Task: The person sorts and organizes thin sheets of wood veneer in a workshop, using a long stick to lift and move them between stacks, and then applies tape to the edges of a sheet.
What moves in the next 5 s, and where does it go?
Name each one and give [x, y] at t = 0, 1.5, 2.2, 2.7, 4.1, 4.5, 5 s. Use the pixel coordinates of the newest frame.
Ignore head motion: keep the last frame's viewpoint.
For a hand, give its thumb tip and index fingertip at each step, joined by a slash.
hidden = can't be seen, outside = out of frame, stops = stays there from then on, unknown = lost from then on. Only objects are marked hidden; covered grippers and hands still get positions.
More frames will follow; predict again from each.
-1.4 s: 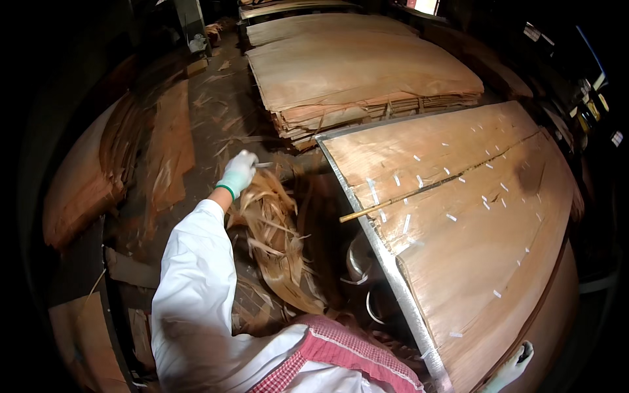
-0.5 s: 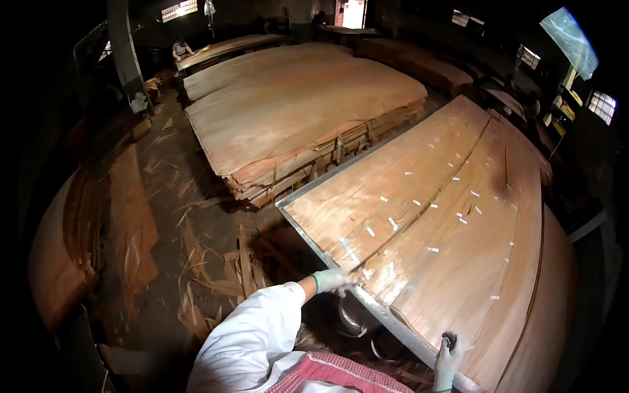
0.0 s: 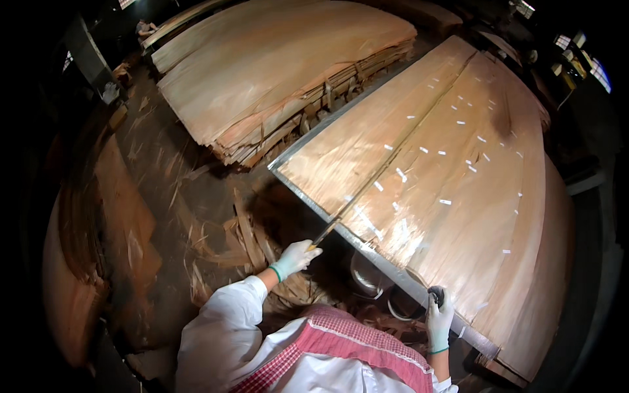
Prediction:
long bamboo stick: [398, 152] [345, 232] [357, 234] [440, 322] [545, 382] [545, 380] [542, 385]
large taped wood veneer sheet: [442, 177] [480, 170] [481, 177] [506, 217] [559, 273] [556, 286] [550, 300]
small dark knife: [435, 295] [429, 232] [413, 259] [451, 273] [563, 360] [560, 362] [553, 368]
left hand: [320, 250]/[311, 255] [341, 251]/[340, 255] [353, 243]/[351, 250] [426, 319]/[423, 312] [515, 330]/[512, 327] [512, 328]/[510, 322] [513, 333]/[511, 330]
right hand: [433, 297]/[433, 292] [421, 230]/[422, 228] [402, 258]/[408, 258] [449, 268]/[450, 271] [563, 357]/[561, 358] [558, 361]/[558, 361] [552, 366]/[551, 367]

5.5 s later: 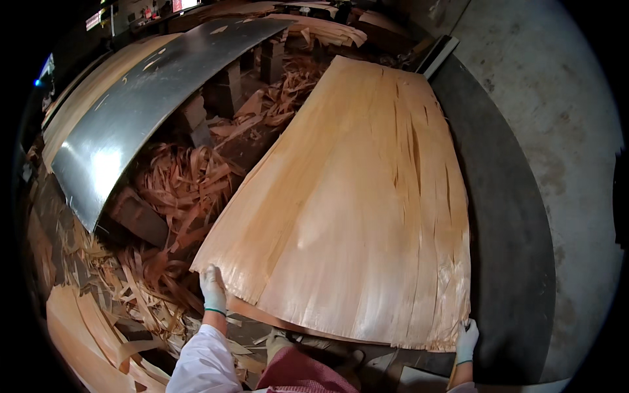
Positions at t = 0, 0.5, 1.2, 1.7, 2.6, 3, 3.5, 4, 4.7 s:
long bamboo stick: [453, 373] [467, 354] hidden hidden [436, 348] [443, 344] [451, 340] [441, 345] [444, 348]
large taped wood veneer sheet: [359, 196] [365, 206] [339, 240] [351, 259] [386, 272] [400, 247] [420, 230] [423, 240] [425, 236]
small dark knife: [468, 324] [475, 306] hidden hidden [444, 315] [429, 345] [449, 348] hidden hidden
left hand: [212, 264]/[208, 259] [251, 274]/[248, 274] [267, 295]/[269, 299] [265, 300]/[268, 303] [259, 297]/[260, 299] [336, 326]/[338, 313] stops
right hand: [461, 321]/[465, 322] [470, 306]/[474, 304] [456, 308]/[463, 306] [452, 307]/[460, 307] [438, 316]/[444, 317] [427, 345]/[433, 342] [447, 347]/[450, 350] [436, 352]/[437, 355] [444, 357]/[445, 359]

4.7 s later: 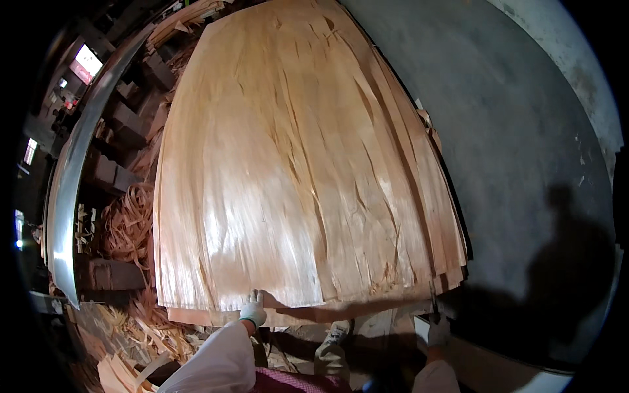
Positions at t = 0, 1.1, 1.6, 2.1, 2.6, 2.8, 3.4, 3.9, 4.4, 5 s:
long bamboo stick: [433, 298] hidden hidden [442, 152] [434, 159] [433, 156] [429, 145] [423, 132] [454, 159] [396, 148]
large taped wood veneer sheet: [285, 162] [261, 165] [261, 156] [250, 151] [241, 147] [246, 148] stops
left hand: [261, 309]/[259, 290] [264, 306]/[264, 292] [265, 303]/[266, 290] [264, 302]/[264, 292] [249, 322]/[247, 309] [236, 320]/[234, 304] [233, 352]/[229, 338] [234, 365]/[237, 363] [230, 363]/[233, 359] [298, 293]/[298, 285]

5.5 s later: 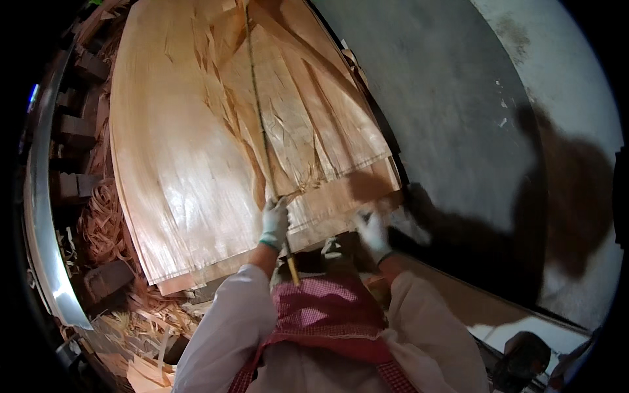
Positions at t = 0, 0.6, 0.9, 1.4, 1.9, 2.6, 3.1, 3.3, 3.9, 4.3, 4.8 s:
long bamboo stick: [258, 103] [249, 92] [236, 71] [224, 85] [200, 91] [185, 116] [181, 131] [200, 132] [255, 85] [281, 52] [227, 108]
large taped wood veneer sheet: [226, 123] [210, 112] [193, 97] [168, 121] [160, 131] [160, 134] [172, 127] [173, 129] [182, 133] [209, 105] [228, 128]
small dark knife: hidden [362, 153] [344, 177] [313, 198] [305, 206] [350, 166] [406, 160] [405, 166] [407, 178] [411, 179] [397, 199]
left hand: [282, 199]/[281, 202] [284, 203]/[286, 208] [264, 177]/[270, 184] [263, 190]/[269, 197] [263, 202]/[272, 211] [240, 250]/[245, 255] [261, 294]/[262, 295] [270, 296]/[269, 296] [310, 185]/[307, 184] [322, 147]/[324, 153] [270, 209]/[266, 203]
right hand: [351, 214]/[353, 216] [364, 156]/[367, 151] [339, 177]/[343, 173] [311, 202]/[313, 195] [304, 210]/[305, 203] [340, 164]/[347, 162] [400, 158]/[403, 154] [399, 165]/[403, 162] [397, 176]/[401, 176] [406, 177]/[408, 175] [403, 176]/[411, 169]

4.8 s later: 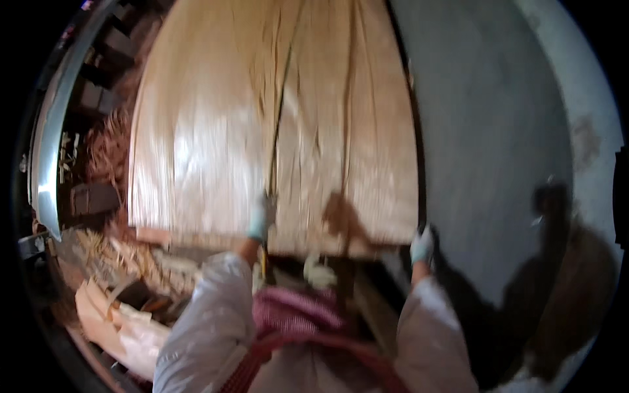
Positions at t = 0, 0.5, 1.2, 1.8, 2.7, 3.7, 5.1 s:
long bamboo stick: [283, 88] [246, 127] [208, 66] [166, 75] [104, 185] [113, 167] [305, 124]
large taped wood veneer sheet: [275, 108] [273, 63] [273, 63] [273, 63] [273, 63] [273, 63] [290, 129]
small dark knife: [402, 249] [379, 261] [326, 301] [333, 298] [125, 233] [245, 271] [408, 231]
left hand: [280, 202]/[279, 194] [237, 220]/[235, 221] [191, 158]/[196, 169] [174, 224]/[177, 221] [119, 287]/[126, 290] [134, 272]/[143, 272] [299, 235]/[299, 239]
right hand: [417, 230]/[428, 226] [373, 261]/[377, 269] [321, 308]/[331, 307] [331, 300]/[333, 306] [122, 239]/[128, 241] [239, 274]/[244, 273] [407, 233]/[413, 232]

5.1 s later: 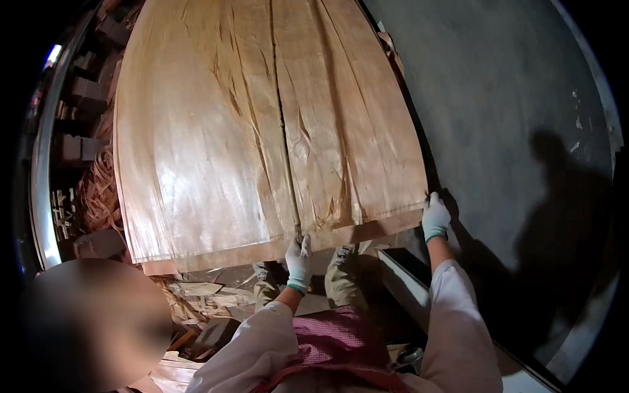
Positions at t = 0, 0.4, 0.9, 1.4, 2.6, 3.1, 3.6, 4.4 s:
long bamboo stick: [280, 108] [297, 84] [314, 123] [282, 295] [270, 94] [307, 107] [346, 265] [336, 103]
large taped wood veneer sheet: [265, 118] [224, 114] [201, 124] [156, 192] [162, 134] [170, 157] [183, 172] [214, 171]
small dark knife: [428, 198] [297, 230] [267, 232] [254, 208] [310, 186] [332, 178] [335, 201] [363, 201]
left hand: [306, 235]/[307, 239] [326, 247]/[321, 242] [333, 242]/[345, 248] [237, 277]/[265, 271] [159, 246]/[160, 245] [162, 243]/[165, 244] [171, 248]/[176, 250] [178, 248]/[178, 253]
right hand: [426, 201]/[432, 198] [302, 235]/[305, 227] [260, 243]/[262, 237] [236, 216]/[245, 205] [299, 185]/[309, 185] [321, 177]/[331, 175] [320, 200]/[329, 194] [350, 205]/[367, 202]

